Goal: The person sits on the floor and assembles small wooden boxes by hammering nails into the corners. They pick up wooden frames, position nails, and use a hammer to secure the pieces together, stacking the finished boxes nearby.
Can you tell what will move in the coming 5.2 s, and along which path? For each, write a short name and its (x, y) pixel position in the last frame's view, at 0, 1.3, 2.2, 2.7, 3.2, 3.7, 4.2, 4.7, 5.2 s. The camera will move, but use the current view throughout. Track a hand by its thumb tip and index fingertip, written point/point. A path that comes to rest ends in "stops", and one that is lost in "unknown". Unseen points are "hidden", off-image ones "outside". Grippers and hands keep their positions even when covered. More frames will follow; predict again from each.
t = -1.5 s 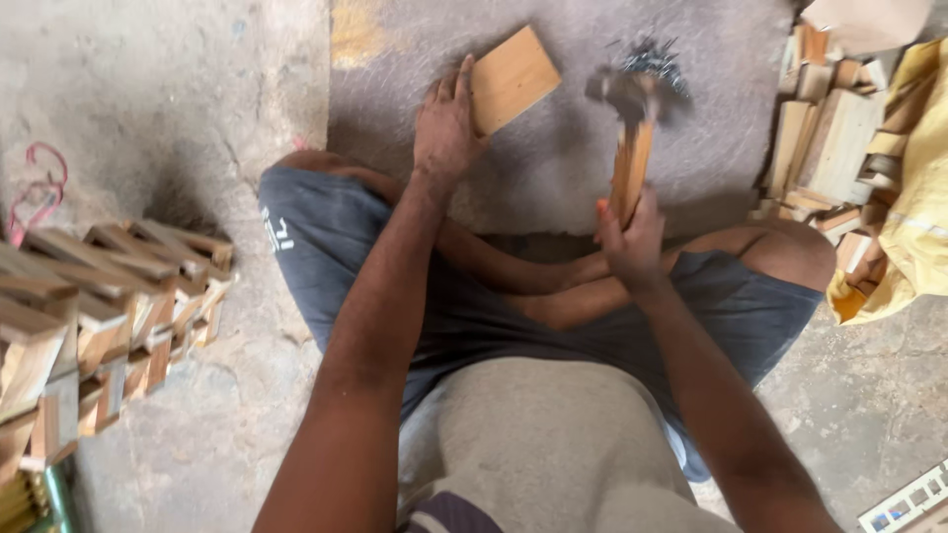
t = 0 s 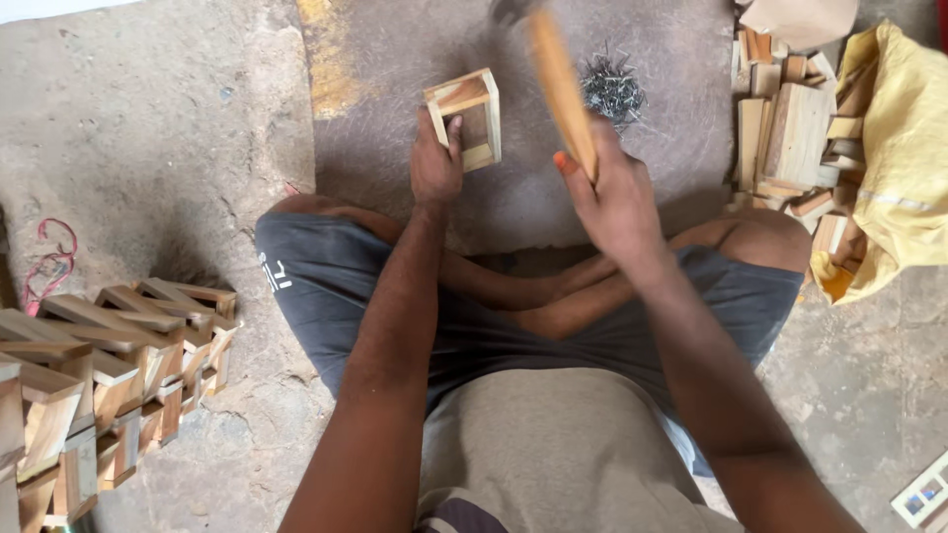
hammer with wooden handle: (555, 81) (592, 122) (556, 202) (555, 233) (552, 253) (552, 253) (552, 253) (552, 253) (666, 229)
wooden box with dark base: (465, 118) (469, 146) (342, 44) (137, 185) stops
rectangular wooden frame: (9, 412) (9, 412) (9, 412) (9, 412) (9, 412) outside (512, 179) (484, 160) (490, 163)
left hand: (459, 117)/(431, 103) (456, 140)/(439, 113) (307, 76)/(284, 70) (129, 231)/(100, 230) (125, 273)/(102, 268) outside (496, 201)/(487, 165) (484, 183)/(483, 148) (470, 149)/(464, 146)
right hand: (563, 152)/(586, 109) (587, 207)/(616, 169) (568, 252)/(578, 242) (562, 265)/(565, 250) (567, 235)/(573, 205) (561, 231)/(561, 213) (552, 254)/(547, 223) (569, 235)/(578, 230) (599, 242)/(606, 231)

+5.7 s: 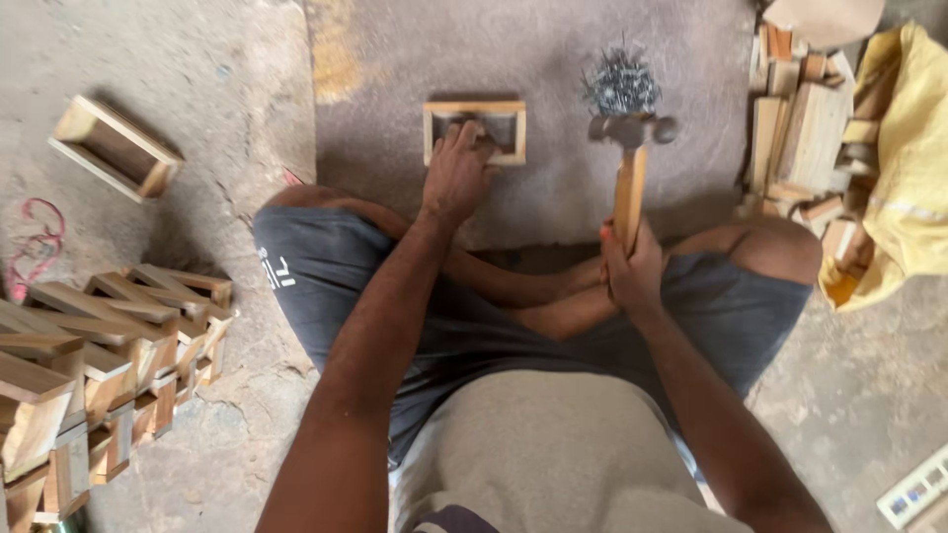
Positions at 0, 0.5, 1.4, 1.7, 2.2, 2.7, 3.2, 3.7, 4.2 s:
hammer with wooden handle: (631, 181) (583, 160) (607, 269) stops
rectangular wooden frame: (474, 132) (488, 150) (476, 142) (488, 128) (488, 128) (486, 154) (481, 156) (467, 136) (467, 138)
flat wooden panel: (815, 136) (815, 136) (815, 136) (874, 100) (512, 157) (487, 145) (485, 147) (470, 128) (471, 133)
left hand: (504, 171)/(500, 141) (528, 176)/(486, 107) (511, 158)/(492, 84) (465, 149)/(446, 115) (475, 144)/(476, 143) (449, 188)/(457, 124) (448, 182)/(451, 135) (436, 165)/(430, 125) (436, 166)/(431, 126)
right hand: (606, 231)/(609, 227) (579, 208)/(589, 206) (712, 173)/(728, 162) (838, 134)/(916, 112) (587, 158)/(543, 171) (520, 184)/(518, 118) (522, 179)/(518, 137) (517, 159)/(520, 134) (518, 161)/(520, 133)

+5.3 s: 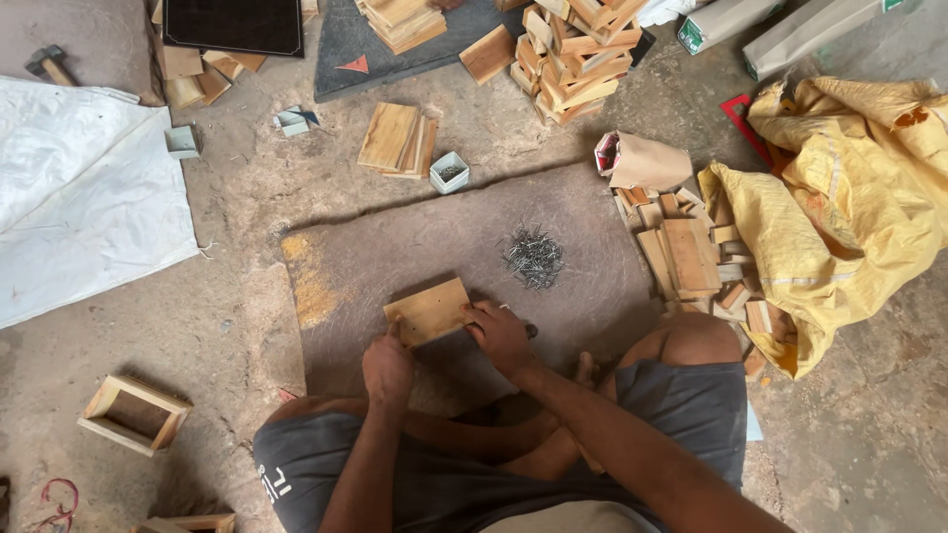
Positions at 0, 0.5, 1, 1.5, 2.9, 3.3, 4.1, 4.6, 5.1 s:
hammer with wooden handle: (578, 437) (578, 437) (578, 437) (578, 437) (520, 345) (544, 307) (525, 364) (514, 368) (513, 365)
rectangular wooden frame: (430, 317) (428, 319) (429, 324) (413, 333) (422, 328) (424, 324) (427, 304) (436, 308) (439, 314)
left hand: (406, 349)/(396, 319) (407, 352)/(393, 319) (439, 323)/(425, 293) (496, 278)/(487, 276) (457, 304)/(456, 300) (452, 305)/(454, 298) (500, 266)/(500, 263) (442, 328)/(439, 322) (432, 337)/(433, 332)
right hand: (466, 331)/(462, 311) (467, 331)/(468, 316) (464, 338)/(465, 319) (474, 340)/(473, 325) (521, 376)/(529, 349) (539, 342)/(541, 326) (532, 387)/(542, 397) (523, 396)/(533, 400) (520, 402)/(529, 399)

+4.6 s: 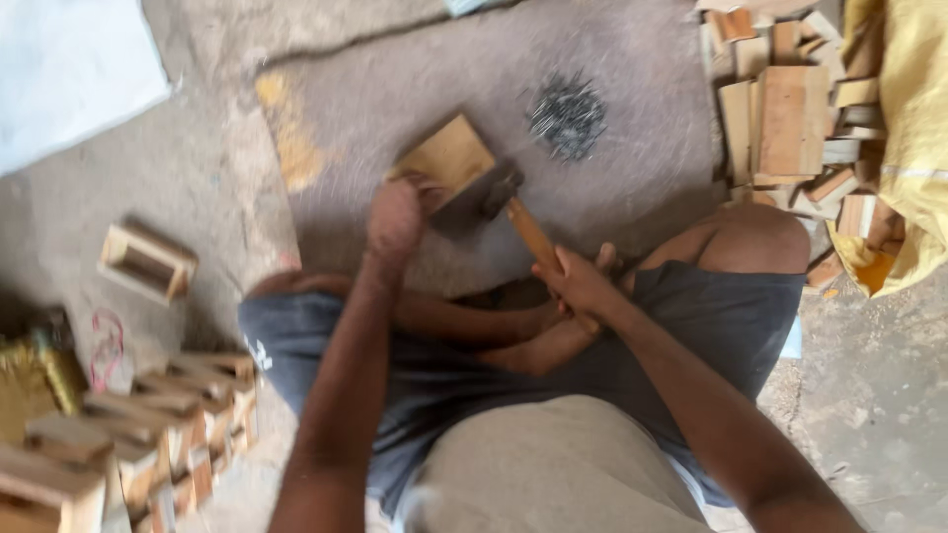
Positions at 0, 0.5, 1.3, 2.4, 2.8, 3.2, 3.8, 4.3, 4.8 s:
hammer with wooden handle: (533, 237) (527, 237) (703, 313) (565, 318) (535, 250) (538, 255) (546, 259) (528, 201) (716, 273)
rectangular wooden frame: (444, 167) (446, 176) (452, 174) (429, 196) (431, 199) (431, 199) (431, 199) (421, 200) (426, 193)
flat wooden panel: (444, 160) (445, 169) (452, 169) (426, 190) (432, 194) (432, 194) (432, 194) (420, 197) (426, 189)
left hand: (448, 193)/(444, 186) (437, 202)/(438, 197) (438, 219)/(411, 147) (409, 208)/(383, 196) (519, 122)/(529, 105) (507, 135)/(507, 135) (438, 178)/(437, 172) (458, 172)/(456, 168) (438, 168)/(437, 159)
right hand: (536, 270)/(550, 273) (529, 279)/(542, 274) (605, 341)/(609, 307) (479, 186)/(487, 185) (522, 291)/(523, 268) (528, 276)/(529, 222) (538, 278)/(543, 224) (531, 254)/(539, 232) (592, 284)/(599, 247)

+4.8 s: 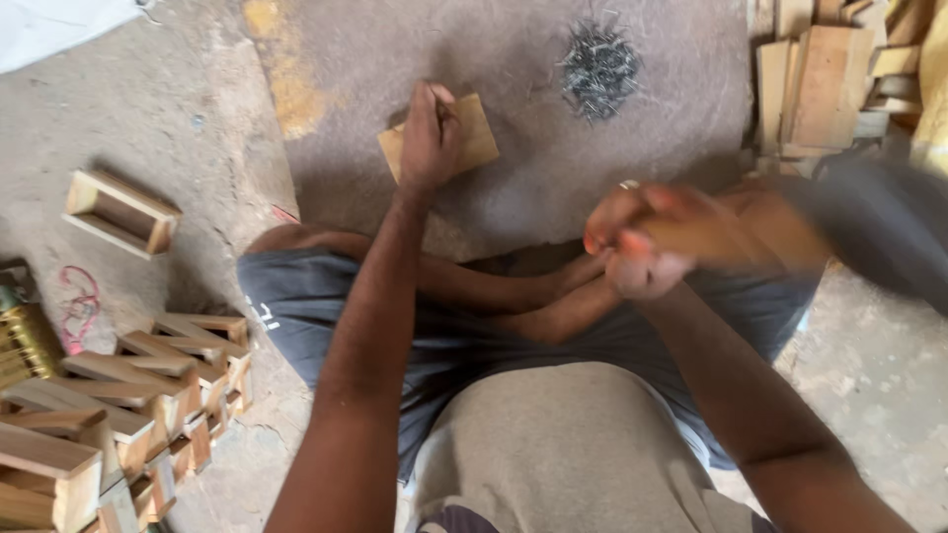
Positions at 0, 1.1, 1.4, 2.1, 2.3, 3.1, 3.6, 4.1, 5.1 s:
hammer with wooden handle: (755, 237) (566, 190) (562, 190) (507, 178) (573, 163) (672, 180) (590, 176) (532, 107) (613, 200)
rectangular wooden frame: (438, 145) (443, 126) (443, 126) (442, 123) (449, 126) (472, 131) (448, 138) (450, 140) (498, 179)
flat wooden panel: (438, 141) (442, 121) (442, 121) (442, 117) (449, 120) (483, 136) (451, 143) (457, 149) (499, 188)
left hand: (448, 119)/(448, 108) (494, 108)/(502, 91) (418, 152)/(414, 146) (448, 156)/(449, 147) (456, 178)/(407, 106) (453, 140)/(443, 124) (450, 123)/(423, 108) (445, 136)/(425, 125) (481, 149)/(485, 125)
right hand: (627, 247)/(637, 207) (571, 230)/(577, 229) (563, 231)/(577, 231) (527, 226)/(536, 198) (567, 240)/(575, 209) (600, 235)/(613, 208) (575, 237)/(582, 233) (548, 184)/(562, 166) (601, 257)/(614, 257)

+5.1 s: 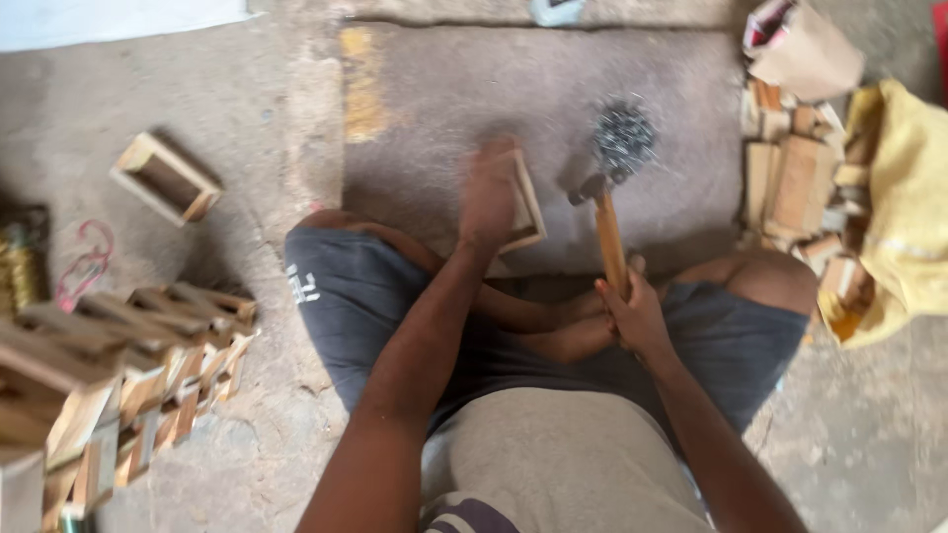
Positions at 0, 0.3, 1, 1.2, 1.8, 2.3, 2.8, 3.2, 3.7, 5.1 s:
hammer with wooden handle: (609, 240) (612, 239) (570, 170) (585, 178) (588, 256) (580, 258) (580, 260) (579, 259) (584, 254) (563, 326)
wooden box with dark base: (166, 178) (166, 178) (166, 178) (166, 178) (138, 202) (197, 169) (222, 167) (212, 171) (218, 166) (153, 293)
rectangular wooden frame: (515, 200) (499, 196) (497, 184) (486, 165) (188, 159) (220, 121) (255, 129) (250, 142) (251, 131) (205, 234)
flat wooden panel: (515, 207) (504, 201) (501, 193) (489, 166) (186, 160) (220, 121) (254, 129) (250, 142) (250, 131) (203, 235)
rectangular wooden frame: (18, 489) (18, 489) (18, 489) (18, 489) (18, 489) (18, 489) (18, 489) (18, 489) (18, 489) (180, 282)
left hand: (501, 175)/(507, 156) (482, 170)/(466, 137) (484, 171)/(456, 137) (473, 156)/(429, 127) (200, 179)/(156, 190) (245, 144)/(221, 157) (268, 156)/(226, 150) (257, 167)/(206, 152) (264, 158)/(219, 146) (140, 381)/(127, 325)
right hand: (597, 284)/(606, 287) (593, 284)/(605, 280) (587, 230)/(598, 200) (597, 245)/(600, 231) (576, 296)/(585, 289) (560, 294)/(576, 288) (561, 296)/(575, 286) (559, 294)/(578, 282) (563, 291)/(579, 277) (548, 295)/(541, 262)

